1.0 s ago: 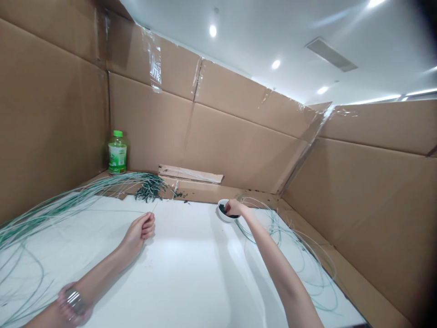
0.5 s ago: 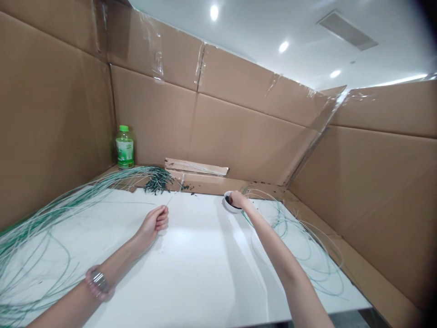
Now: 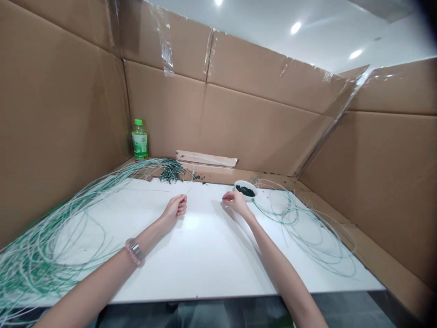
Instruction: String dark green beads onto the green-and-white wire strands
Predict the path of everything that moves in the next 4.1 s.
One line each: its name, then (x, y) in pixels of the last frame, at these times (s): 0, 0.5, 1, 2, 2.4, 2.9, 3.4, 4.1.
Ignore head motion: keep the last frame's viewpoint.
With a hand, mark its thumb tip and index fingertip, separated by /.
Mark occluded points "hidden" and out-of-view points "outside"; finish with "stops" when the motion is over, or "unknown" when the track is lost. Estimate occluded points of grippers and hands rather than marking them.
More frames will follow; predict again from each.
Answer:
left hand: (186, 196)/(185, 201) (187, 194)/(190, 196) (189, 198)/(185, 203) (189, 199)/(185, 203) (190, 196)/(191, 201) (192, 197)/(193, 198) unknown
right hand: (222, 198)/(222, 196) (221, 202)/(221, 200) (222, 202)/(223, 200) (223, 203)/(223, 201) (234, 191)/(235, 188) (237, 190)/(239, 187) (236, 188)/(238, 185) (227, 204)/(227, 201)

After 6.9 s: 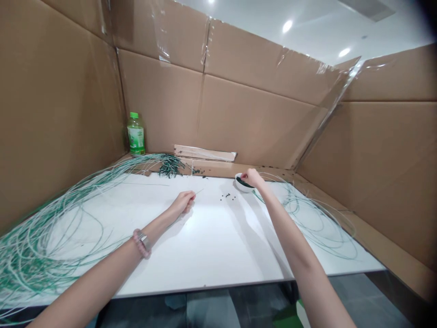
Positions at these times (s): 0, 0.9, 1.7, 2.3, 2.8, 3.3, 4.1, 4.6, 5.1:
right hand: (237, 181)/(238, 179) (239, 181)/(239, 179) (239, 183)/(240, 181) (238, 183)/(240, 181) (229, 185)/(229, 183) (227, 192)/(227, 190) (237, 184)/(238, 182) (227, 191)/(227, 188) (228, 189)/(228, 187)

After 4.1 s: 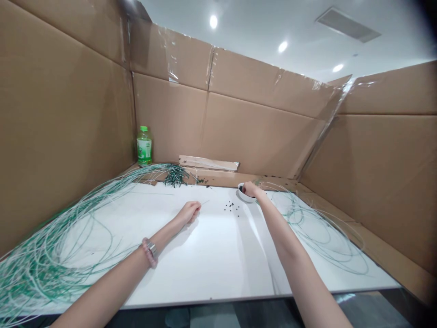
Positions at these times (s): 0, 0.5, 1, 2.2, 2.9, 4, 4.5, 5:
green-and-white wire strand pair: (201, 205) (201, 205) (201, 205) (202, 204) (203, 204) (217, 227) (212, 242) (208, 247)
right hand: (240, 193)/(241, 191) (231, 201)/(231, 198) (231, 199)/(231, 197) (239, 188)/(240, 185) (231, 201)/(230, 199) (222, 201)/(217, 209) (218, 207)/(217, 218) (216, 212)/(217, 221)

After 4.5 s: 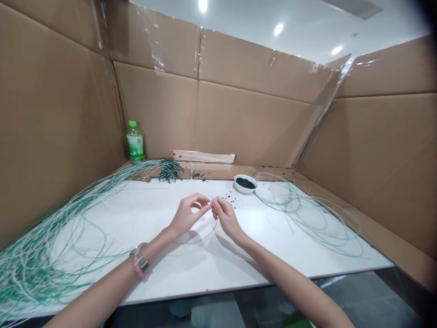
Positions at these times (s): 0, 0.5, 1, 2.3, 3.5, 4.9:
green-and-white wire strand pair: (207, 235) (203, 241) (203, 241) (204, 244) (204, 243) (220, 228)
left hand: (210, 205)/(209, 204) (208, 206)/(207, 207) (208, 206)/(207, 206) (210, 208)/(207, 210) (210, 206)/(208, 209) (222, 203)/(222, 205)
right hand: (212, 200)/(212, 211) (210, 205)/(212, 215) (212, 205)/(213, 214) (210, 208)/(213, 217) (212, 205)/(215, 211) (241, 184)/(237, 189)

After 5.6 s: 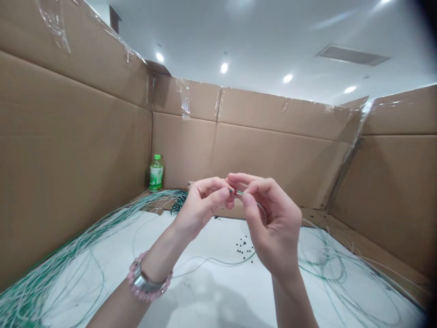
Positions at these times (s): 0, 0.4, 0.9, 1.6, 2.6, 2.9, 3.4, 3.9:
green-and-white wire strand pair: (212, 260) (214, 258) (214, 261) (213, 264) (214, 266) (214, 266) (214, 267) (225, 282)
dark green bead: (231, 192) (235, 196) (237, 197) (239, 196) (242, 201) (242, 202) (242, 201) hidden
left hand: (235, 191)/(232, 197) (236, 196)/(235, 200) (237, 199)/(236, 202) (241, 199)/(239, 199) (240, 202)/(242, 205) (239, 202)/(242, 205) (240, 202)/(242, 205) (235, 200)/(236, 204)
right hand: (244, 198)/(243, 203) (240, 204)/(242, 206) (240, 206)/(242, 208) (243, 205)/(243, 204) (247, 213)/(251, 216) (245, 213)/(248, 214) (246, 210)/(243, 211) (252, 223)/(253, 226)

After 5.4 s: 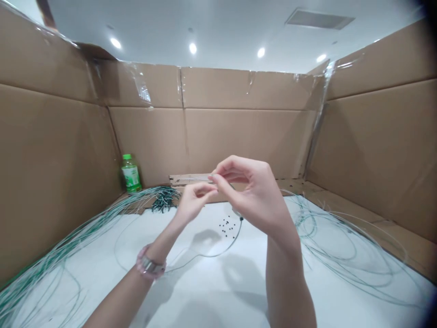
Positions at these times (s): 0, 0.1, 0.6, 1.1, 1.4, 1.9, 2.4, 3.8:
green-and-white wire strand pair: (206, 256) (197, 258) (175, 267) (172, 265) (172, 263) (172, 256) (177, 248) (210, 250)
dark green bead: (241, 219) (235, 218) (218, 240) (214, 237) hidden hidden hidden (233, 215)
dark green bead: hidden (198, 178) (184, 184) (184, 183) (185, 184) (186, 179) (187, 176) (234, 212)
right hand: (217, 178)/(215, 185) (210, 177)/(208, 184) (192, 193)/(192, 200) (190, 193)/(190, 197) (191, 192)/(189, 196) (190, 185)/(186, 191) (189, 178)/(184, 183) (214, 175)/(215, 186)

